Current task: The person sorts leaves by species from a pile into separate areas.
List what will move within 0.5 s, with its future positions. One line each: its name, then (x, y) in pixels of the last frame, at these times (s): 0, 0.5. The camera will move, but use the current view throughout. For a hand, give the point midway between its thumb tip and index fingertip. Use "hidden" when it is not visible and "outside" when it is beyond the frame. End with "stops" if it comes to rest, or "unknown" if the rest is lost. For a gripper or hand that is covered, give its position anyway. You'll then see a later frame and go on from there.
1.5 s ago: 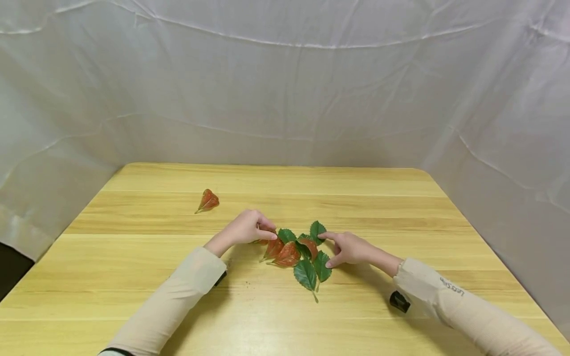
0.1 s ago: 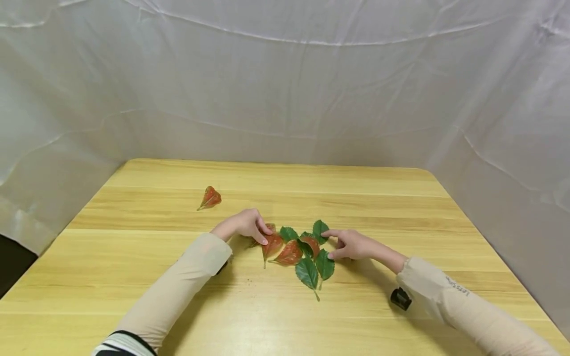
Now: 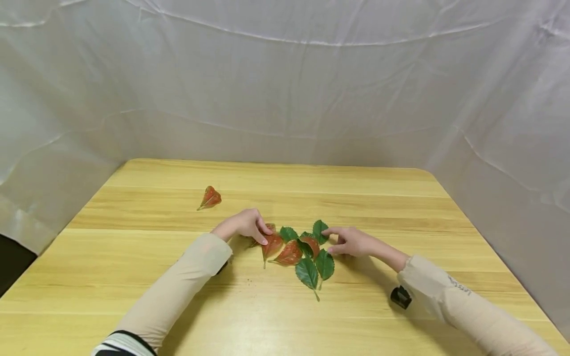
right hand: (326, 241) (313, 222)

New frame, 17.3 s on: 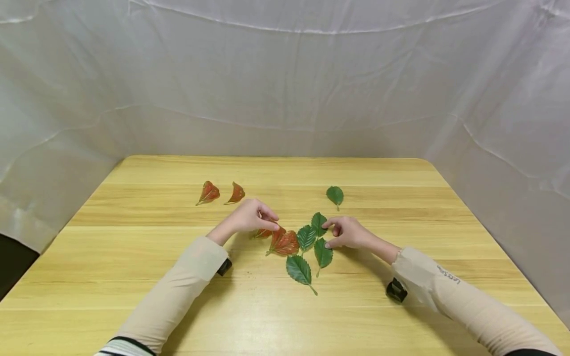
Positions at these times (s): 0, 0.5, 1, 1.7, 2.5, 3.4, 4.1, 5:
green serrated leaf: (306, 237) (306, 237) (306, 237) (306, 237) (304, 238) (327, 211) (349, 193) (356, 192)
left hand: (280, 225) (276, 231) (273, 235) stops
right hand: (326, 237) (326, 237) (327, 237) (316, 228) (311, 236) (336, 207) (356, 192) (362, 191)

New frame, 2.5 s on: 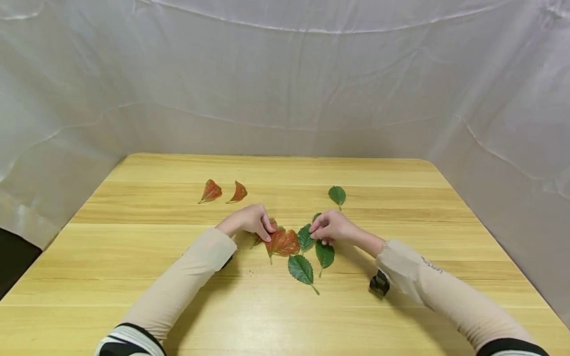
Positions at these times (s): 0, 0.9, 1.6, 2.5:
green serrated leaf: (306, 237) (329, 210) (352, 193) (358, 192)
right hand: (313, 236) (338, 207) (359, 192) (364, 191)

